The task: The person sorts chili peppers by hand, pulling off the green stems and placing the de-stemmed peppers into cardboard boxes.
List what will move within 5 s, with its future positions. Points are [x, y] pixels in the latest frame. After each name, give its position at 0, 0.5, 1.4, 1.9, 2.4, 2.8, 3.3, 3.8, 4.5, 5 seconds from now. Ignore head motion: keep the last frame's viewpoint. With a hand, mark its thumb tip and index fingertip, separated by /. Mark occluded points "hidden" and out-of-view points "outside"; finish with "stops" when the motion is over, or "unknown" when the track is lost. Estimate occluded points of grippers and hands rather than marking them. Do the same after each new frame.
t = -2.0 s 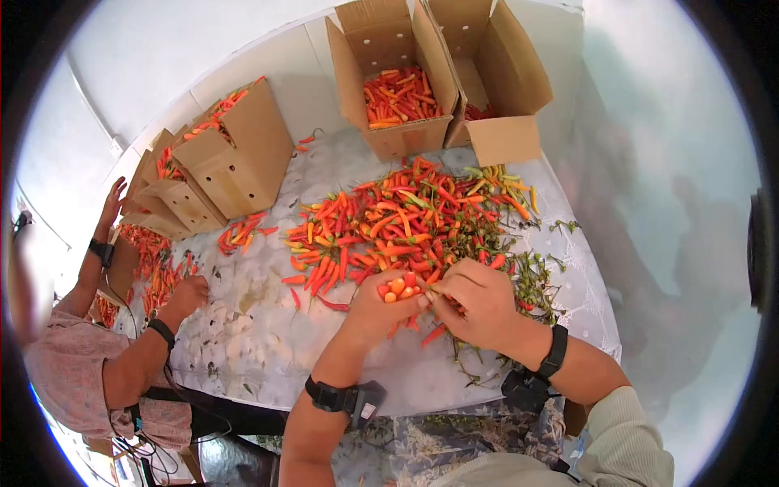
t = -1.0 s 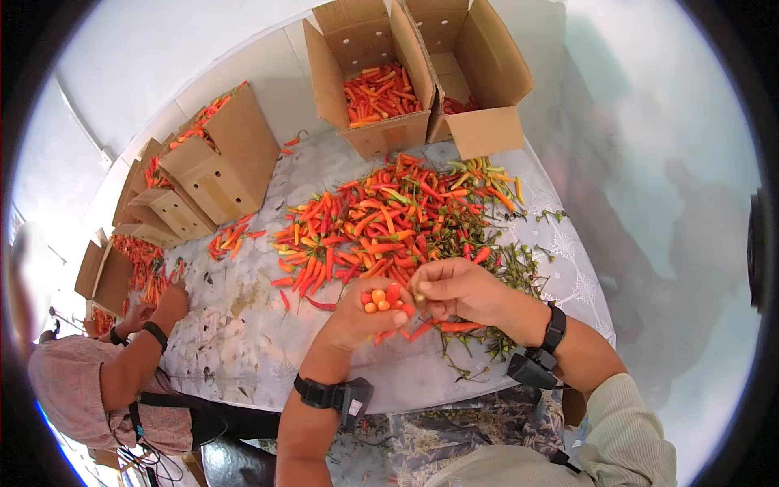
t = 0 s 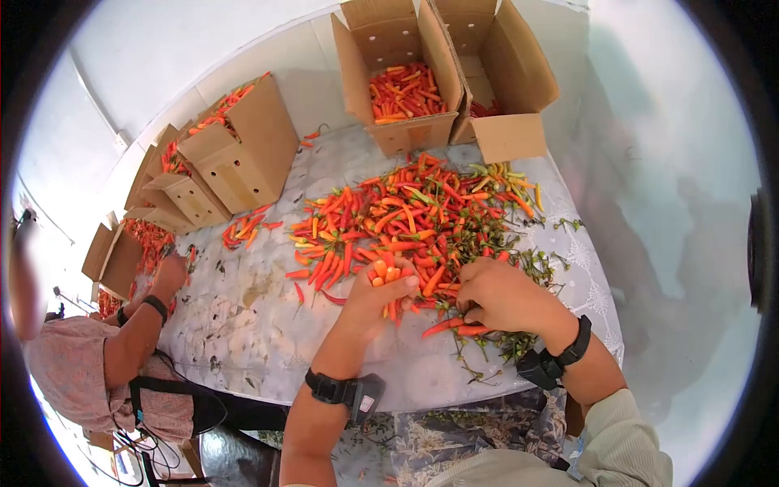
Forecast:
bunch of red and orange chili peppers: [387, 274] [392, 276] [405, 283] [401, 287] [404, 284] [401, 281] [390, 274] [389, 275] [406, 286] [410, 299]
slender red-orange chili pepper: [442, 326] [431, 308] [424, 282] hidden hidden hidden hidden hidden hidden hidden
slender orange chili pepper: hidden hidden hidden [455, 287] [455, 287] [455, 287] [449, 285] [439, 271] [434, 291] [437, 307]
left hand: [412, 280]/[409, 270] [417, 278]/[415, 271] [432, 290]/[429, 278] [428, 294]/[427, 281] [431, 298]/[428, 274] [426, 292]/[420, 271] [416, 277]/[409, 266] [415, 273]/[409, 261] [433, 300]/[426, 280] [435, 315]/[431, 297]
right hand: [473, 319]/[474, 309] [454, 306]/[455, 294] [446, 282]/[451, 279] [479, 239]/[485, 240] [441, 289]/[438, 275] [478, 254]/[484, 245] [469, 288]/[470, 276] [457, 280]/[459, 267] [444, 285]/[449, 279] [441, 295]/[438, 297]

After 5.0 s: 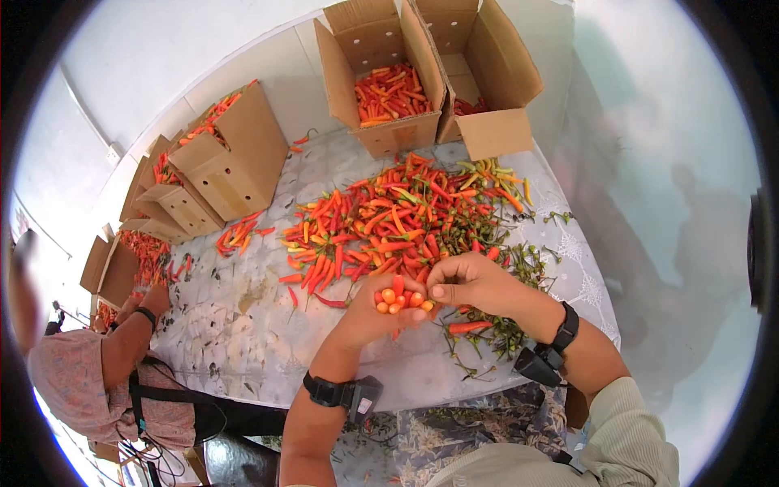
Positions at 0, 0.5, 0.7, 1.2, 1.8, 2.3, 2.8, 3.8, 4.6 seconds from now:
bunch of red and orange chili peppers: [399, 298] [369, 270] [369, 268] [390, 281] [400, 293] [392, 285] [382, 275] [389, 281] [395, 284]
red-orange chili pepper: [440, 293] [440, 293] [438, 294] [421, 282] [426, 298] hidden hidden hidden hidden
left hand: [424, 313]/[420, 296] [392, 273]/[391, 264] [394, 270]/[393, 264] [416, 286]/[410, 273] [426, 309]/[421, 291] [420, 298]/[412, 281] [410, 282]/[403, 271] [417, 292]/[407, 273] [420, 300]/[411, 278]
right hand: [430, 293]/[428, 296] [457, 266]/[462, 252] [462, 300]/[463, 285] [437, 285]/[439, 274] [431, 292]/[434, 290] [463, 238]/[466, 222] [469, 305]/[472, 289] [436, 294]/[427, 286] [432, 279]/[435, 285]

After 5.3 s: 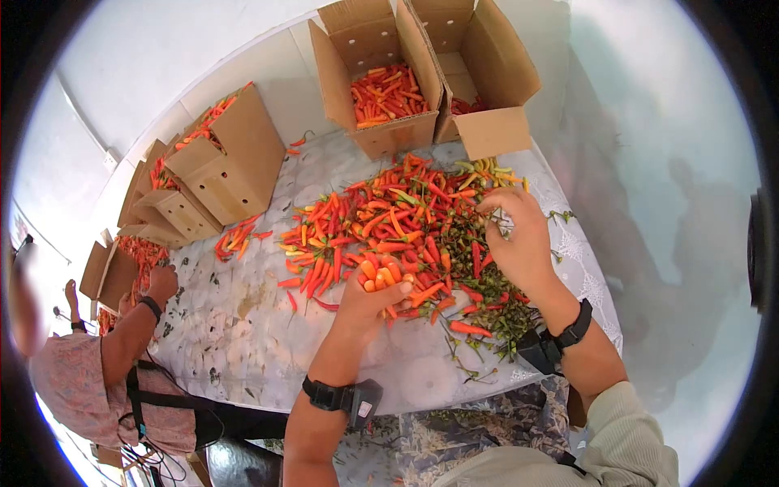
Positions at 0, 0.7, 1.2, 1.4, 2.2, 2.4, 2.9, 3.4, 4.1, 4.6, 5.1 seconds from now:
bunch of red and orange chili peppers: [381, 275] [376, 273] [381, 273] [393, 278] [391, 280] [391, 279] [379, 274] [378, 269] [396, 282] stops
thin red chili pepper: [476, 257] [445, 277] [422, 291] [420, 292] [419, 289] [420, 287] hidden hidden hidden hidden hidden
bright red chili pepper: [488, 258] [488, 258] [488, 258] [488, 258] [488, 258] [488, 258] [489, 257] [432, 274] [424, 292] stops
left hand: [408, 286]/[396, 267] [404, 293]/[391, 260] [403, 282]/[395, 263] [414, 291]/[405, 267] [419, 295]/[405, 271] [421, 294]/[406, 273] [412, 291]/[393, 262] [400, 277]/[396, 262] [420, 300]/[407, 273] stops
right hand: [494, 220]/[490, 209] [467, 254]/[480, 248] [434, 286]/[433, 276] [429, 288]/[429, 276] [433, 287]/[435, 282] [436, 289]/[439, 282] [507, 253]/[499, 243] [448, 280]/[441, 262] [440, 290]/[440, 278] [442, 286]/[450, 282] [454, 263]/[459, 260]

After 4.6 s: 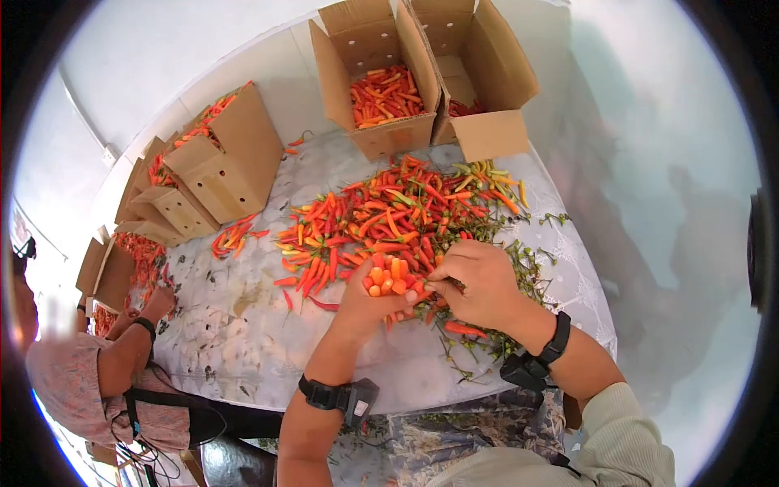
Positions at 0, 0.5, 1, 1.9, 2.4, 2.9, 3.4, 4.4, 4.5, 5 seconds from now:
plump red-orange chili pepper: [464, 329] [464, 329] [464, 329] [464, 329] [464, 329] [464, 329] [464, 329] [442, 297] [438, 277] [427, 278]
left hand: [416, 295]/[401, 267] [417, 295]/[402, 268] [412, 294]/[394, 261] [399, 277]/[391, 260] [418, 297]/[399, 269] [420, 302]/[402, 272] [412, 289]/[394, 264] [402, 281]/[388, 260] [402, 281]/[389, 259] [410, 288]/[394, 259]
right hand: [437, 286]/[445, 282] [449, 264]/[454, 260] [469, 304]/[477, 292] [435, 279]/[439, 266] [428, 280]/[434, 276] [431, 273]/[433, 282] [483, 234]/[490, 213] [457, 308]/[442, 288] [443, 289]/[438, 265] [419, 291]/[426, 277]

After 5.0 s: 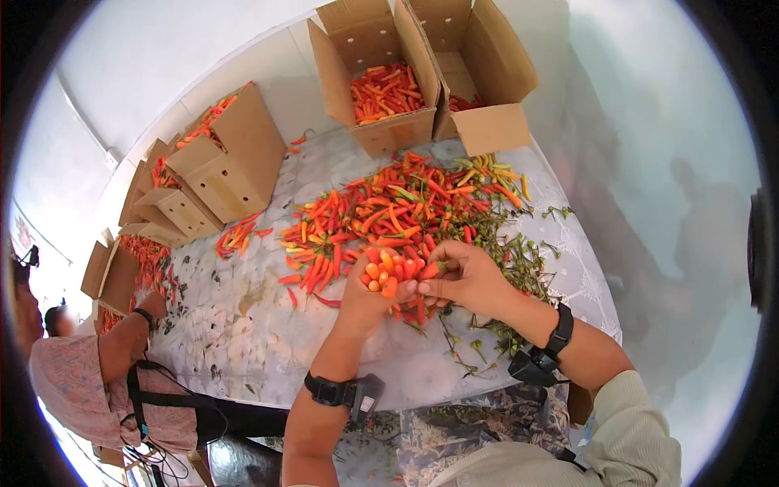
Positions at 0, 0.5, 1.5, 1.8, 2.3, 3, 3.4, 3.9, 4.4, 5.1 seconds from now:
bunch of red and orange chili peppers: [389, 272] [391, 272] [384, 267] [392, 271] [379, 263] [62, 346] hidden hidden hidden hidden
plump red-orange chili pepper: [430, 272] [422, 273] [411, 265] [420, 272] [404, 257] hidden hidden hidden hidden hidden
red chili pepper: hidden hidden hidden hidden hidden hidden hidden [435, 261] [426, 290] hidden
left hand: [414, 282]/[397, 254] [416, 286]/[403, 260] [411, 283]/[399, 255] [419, 285]/[403, 255] [405, 274]/[389, 253] [61, 233]/[47, 238] [389, 109]/[367, 79] [435, 257]/[432, 245] [427, 274]/[436, 274] [427, 267]/[436, 270]
right hand: [423, 285]/[429, 271] [431, 275]/[437, 265] [455, 231]/[454, 247] [446, 242]/[442, 254] [465, 318]/[460, 306] [444, 272]/[444, 259] [447, 264]/[448, 252] [445, 256]/[447, 250] [439, 269]/[442, 268] [440, 270]/[451, 264]

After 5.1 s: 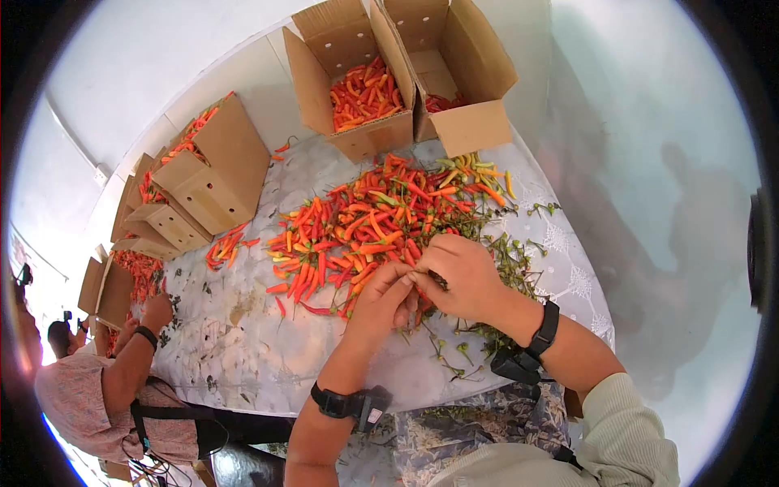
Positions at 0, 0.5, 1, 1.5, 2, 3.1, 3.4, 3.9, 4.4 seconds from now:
orange chili pepper: hidden hidden hidden [442, 281] [412, 272] [386, 273] [379, 273] [369, 271] [371, 271]
left hand: [407, 274]/[416, 275] [379, 262]/[389, 263] [386, 263]/[395, 265] [390, 268]/[400, 271] [401, 273]/[406, 268] [376, 263]/[389, 264] [361, 261]/[374, 265] [374, 267]/[381, 273] [377, 269]/[384, 272]
right hand: [419, 277]/[430, 271] [448, 246]/[440, 230] [437, 271]/[435, 257] [452, 279]/[449, 265] [422, 281]/[420, 263] [465, 205]/[465, 203] [496, 274]/[500, 257] [527, 255]/[526, 241] [523, 284]/[527, 277]

